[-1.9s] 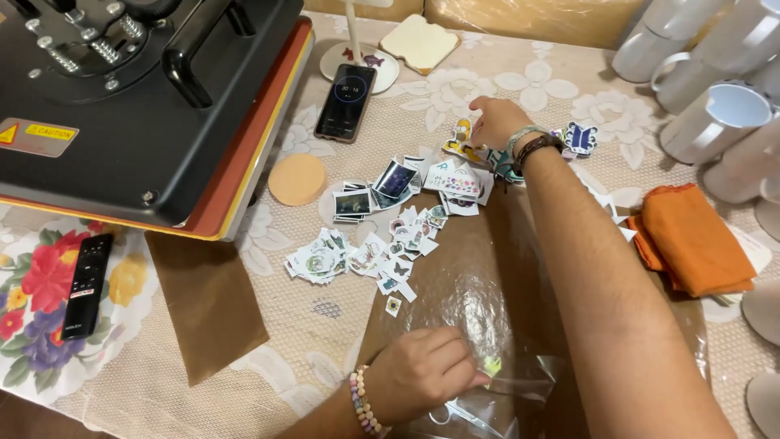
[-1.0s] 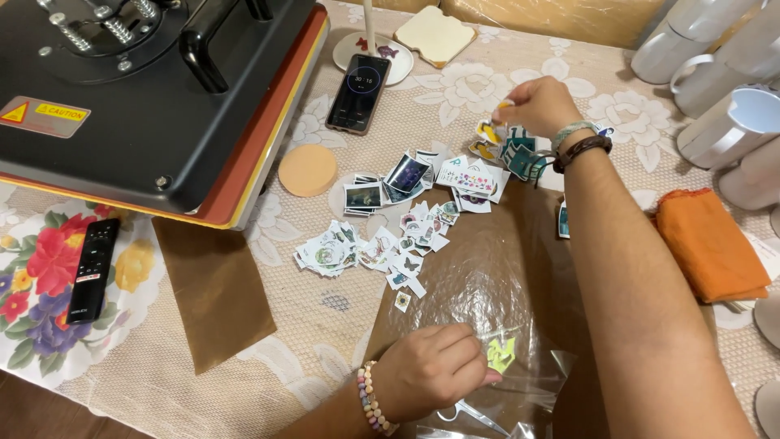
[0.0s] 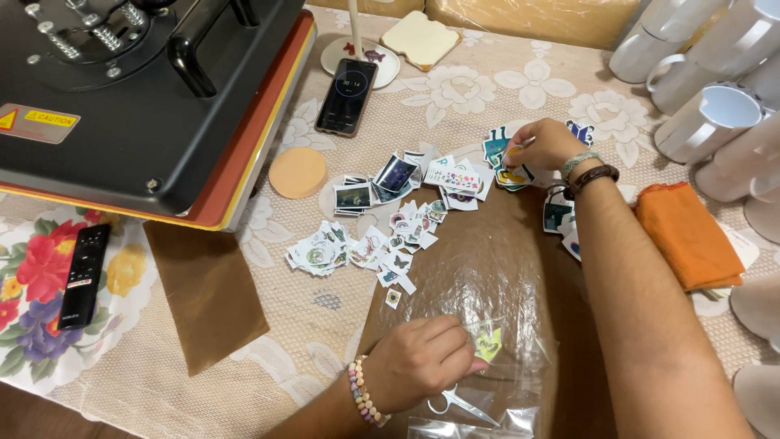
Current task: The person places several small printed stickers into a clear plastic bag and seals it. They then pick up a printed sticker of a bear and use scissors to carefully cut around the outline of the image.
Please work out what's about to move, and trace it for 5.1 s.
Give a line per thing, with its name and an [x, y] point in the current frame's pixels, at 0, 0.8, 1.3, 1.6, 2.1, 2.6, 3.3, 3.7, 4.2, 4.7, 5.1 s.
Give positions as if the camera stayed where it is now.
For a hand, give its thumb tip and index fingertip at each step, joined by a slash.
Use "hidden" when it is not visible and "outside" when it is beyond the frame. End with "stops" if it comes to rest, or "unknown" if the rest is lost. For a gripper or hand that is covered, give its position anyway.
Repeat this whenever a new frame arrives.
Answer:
yellow cartoon stickers: [513, 174] [502, 274] [512, 315] [499, 330] [482, 358] [481, 356] [480, 352] [481, 331] [474, 333] [476, 349] [456, 368]
teal stickers: [501, 154] [486, 264] [491, 306] [486, 323] [487, 339] [486, 338] [494, 331] [495, 330] [486, 332] [476, 331] [472, 365]
clear plastic bag: [478, 383] [491, 396] [506, 411] [507, 407] [481, 408] [485, 402] [498, 353] [501, 308] [494, 321] [494, 336] [490, 351]
left hand: [490, 366]/[458, 359] [479, 342]/[464, 337] [480, 345]/[470, 347] [481, 343]/[473, 344] [484, 354]/[470, 351] [487, 351]/[464, 345] [486, 334]/[479, 326] [488, 348]/[435, 256] [481, 349]/[454, 269] [477, 355]/[462, 273] [472, 334]/[464, 289]
right hand: [505, 162]/[510, 157] [521, 255]/[517, 241] [537, 308]/[539, 311] [529, 322]/[526, 325] [491, 344]/[480, 330] [502, 359]/[533, 358] [495, 357]/[514, 277] [507, 315]/[518, 303] [496, 322]/[501, 307] [492, 332]/[502, 311] [563, 257]/[553, 244]

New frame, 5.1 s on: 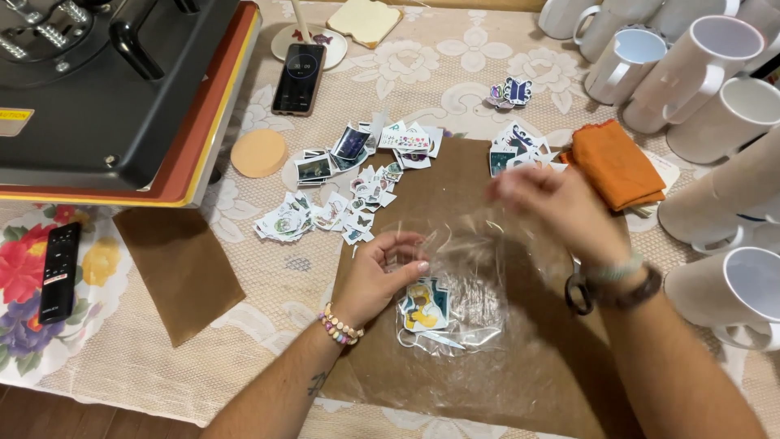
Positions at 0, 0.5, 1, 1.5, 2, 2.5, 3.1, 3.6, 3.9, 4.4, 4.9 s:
yellow cartoon stickers: [422, 309] [420, 302] [420, 302] [420, 302] [423, 315] [429, 316] [429, 343] [431, 385] [432, 401] [448, 375] [461, 355]
teal stickers: [435, 302] [435, 300] [435, 300] [435, 300] [438, 313] [446, 313] [445, 333] [420, 358] [415, 373] [414, 353] hidden
purple logo stickers: [511, 93] [511, 93] [503, 95] [532, 77] [535, 201] [507, 223] [480, 297] [469, 335] [445, 353] [444, 360] [464, 338]
clear plastic bag: [451, 289] [457, 276] [457, 276] [457, 276] [458, 306] [467, 313] [469, 332] [462, 343] [455, 348] [464, 332] [457, 292]
left hand: [429, 272]/[421, 236] [407, 241]/[405, 211] [414, 226]/[420, 197] [433, 230]/[428, 207] [461, 229]/[459, 227] [484, 243]/[483, 237] [511, 266]/[494, 255] [513, 268]/[495, 260] [509, 267]/[493, 256] [494, 259]/[478, 245] [475, 343]/[486, 285]
right hand: [497, 188]/[492, 181] [514, 94]/[543, 73] [498, 115]/[510, 92] [516, 82]/[530, 73] [514, 203]/[521, 189] [488, 235]/[480, 210] [472, 294]/[469, 281] [466, 325]/[460, 310] [463, 331]/[465, 331] [492, 245]/[478, 245] [488, 301]/[488, 256]

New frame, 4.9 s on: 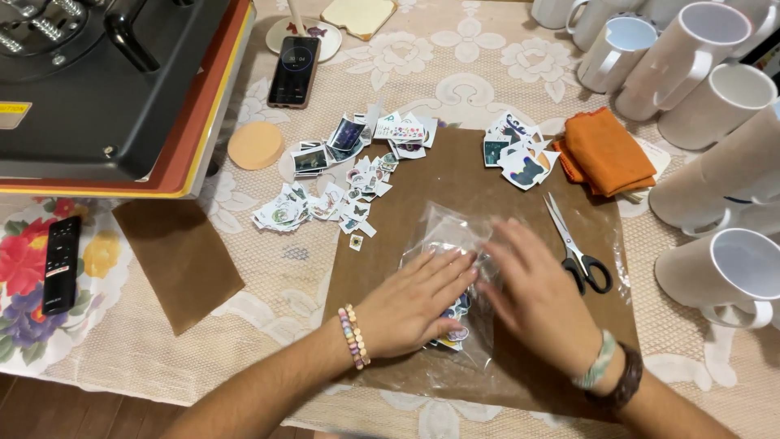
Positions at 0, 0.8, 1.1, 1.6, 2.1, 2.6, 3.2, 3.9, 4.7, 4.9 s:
purple logo stickers: [453, 317] [453, 317] [453, 317] [453, 317] [453, 317] [455, 249] [476, 72] [433, 57] stops
clear plastic bag: [451, 290] [451, 290] [451, 290] [451, 290] [457, 277] [466, 212] [482, 60] [451, 88] stops
small silver scissors: [422, 319] [422, 319] [422, 319] [422, 319] [422, 319] [422, 319] [422, 319] [422, 319] [443, 300] [453, 290]
left hand: [467, 327]/[478, 271] [476, 346]/[490, 294] [479, 353]/[493, 305] [476, 353]/[489, 302] [477, 355]/[492, 279] [399, 243]/[371, 200] [404, 238]/[383, 207] [414, 244]/[395, 207] [443, 280]/[435, 260] [453, 312]/[446, 282]
right hand: [479, 286]/[478, 242] [499, 307]/[510, 256] [425, 358]/[422, 282] [426, 307]/[423, 251] [457, 229]/[465, 227] [490, 202]/[496, 202] outside [447, 353]/[446, 315] [465, 301]/[472, 296] [473, 289]/[481, 282]

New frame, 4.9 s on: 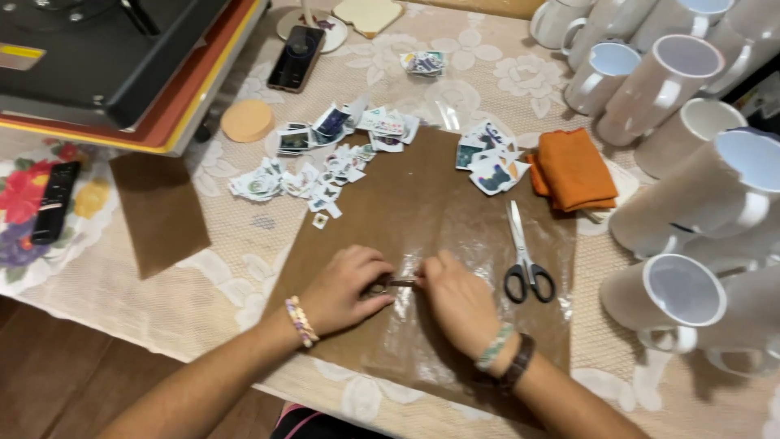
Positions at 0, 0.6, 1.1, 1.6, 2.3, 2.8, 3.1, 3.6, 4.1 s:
small silver scissors: [397, 282] [344, 223] [344, 209] [335, 214] stops
large black-handled scissors: [524, 260] [524, 260] [523, 269] [528, 255] [524, 258] [526, 275] [469, 271] [439, 279] [440, 284]
dark bear-like printed sticker: [495, 177] [495, 177] [495, 177] [495, 177] [500, 187] [472, 204] [415, 260] [403, 271] [407, 269]
left hand: [393, 302]/[393, 273] [334, 229]/[334, 220] [321, 214]/[322, 208] [504, 191]/[517, 169] [502, 187]/[509, 168] [458, 198]/[457, 189] [402, 267]/[393, 262] [392, 265]/[389, 268] [400, 281]/[382, 291]
right hand: [416, 284]/[426, 279] [481, 262]/[495, 247] [525, 289]/[531, 281] [512, 279]/[539, 238] [499, 272]/[527, 251] [490, 280]/[520, 266] [435, 283]/[455, 276] [409, 291]/[430, 286] [409, 294]/[432, 288]

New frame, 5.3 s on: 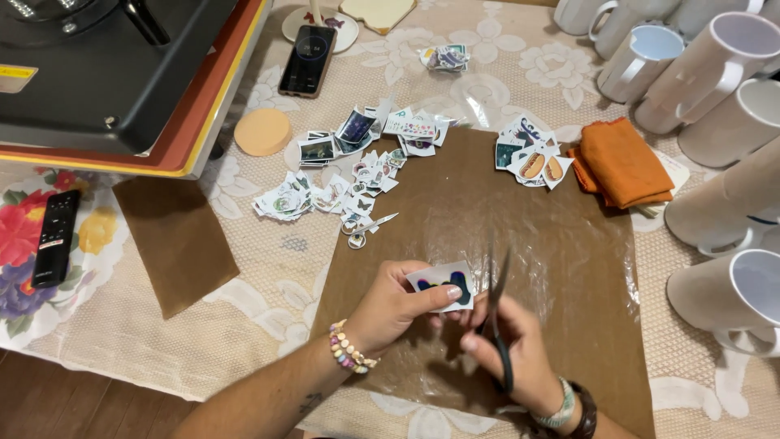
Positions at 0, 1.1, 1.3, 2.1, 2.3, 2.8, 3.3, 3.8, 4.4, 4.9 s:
large black-handled scissors: [495, 317] [543, 284] [521, 300] [489, 331] [493, 324] [520, 301] [480, 365] [427, 429] outside outside
dark bear-like printed sticker: [441, 287] [521, 234] [503, 258] [466, 294] [469, 287] [500, 264] [422, 214] [422, 270] [412, 272] [414, 268]
left hand: [461, 293]/[459, 302] [530, 238]/[521, 247] [513, 261]/[514, 260] [475, 295]/[471, 301] [479, 288]/[478, 295] [508, 266]/[507, 272] [431, 217]/[431, 219] [429, 274]/[429, 274] [418, 273]/[419, 274] [419, 269]/[421, 271]
right hand: [462, 337]/[473, 326] [488, 304]/[511, 308] [480, 318]/[497, 318] [456, 346]/[477, 348] [459, 338]/[480, 343] [486, 316]/[509, 327] [465, 395]/[478, 369] outside/[422, 394] outside/[515, 397] outside

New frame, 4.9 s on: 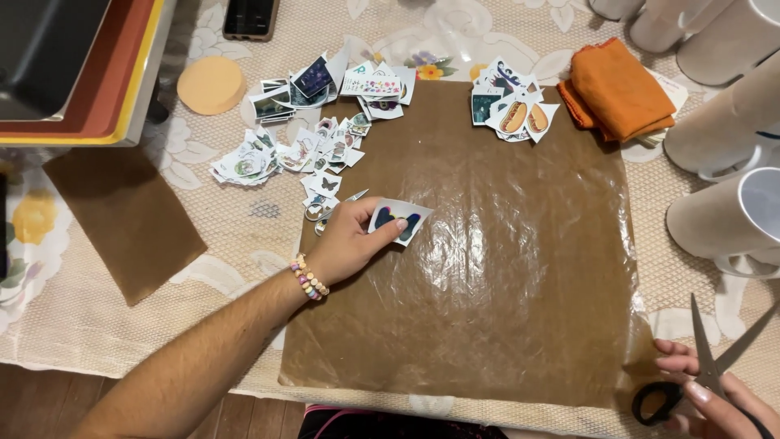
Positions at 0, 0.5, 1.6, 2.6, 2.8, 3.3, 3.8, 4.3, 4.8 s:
large black-handled scissors: [707, 372] hidden [514, 224] [509, 236] stops
dark bear-like printed sticker: [397, 222] [397, 220] [449, 169] [487, 196] stops
left hand: [404, 222]/[405, 224] [404, 221]/[404, 227] [455, 174]/[458, 170] [495, 200]/[493, 200] [499, 201]/[497, 205] stops

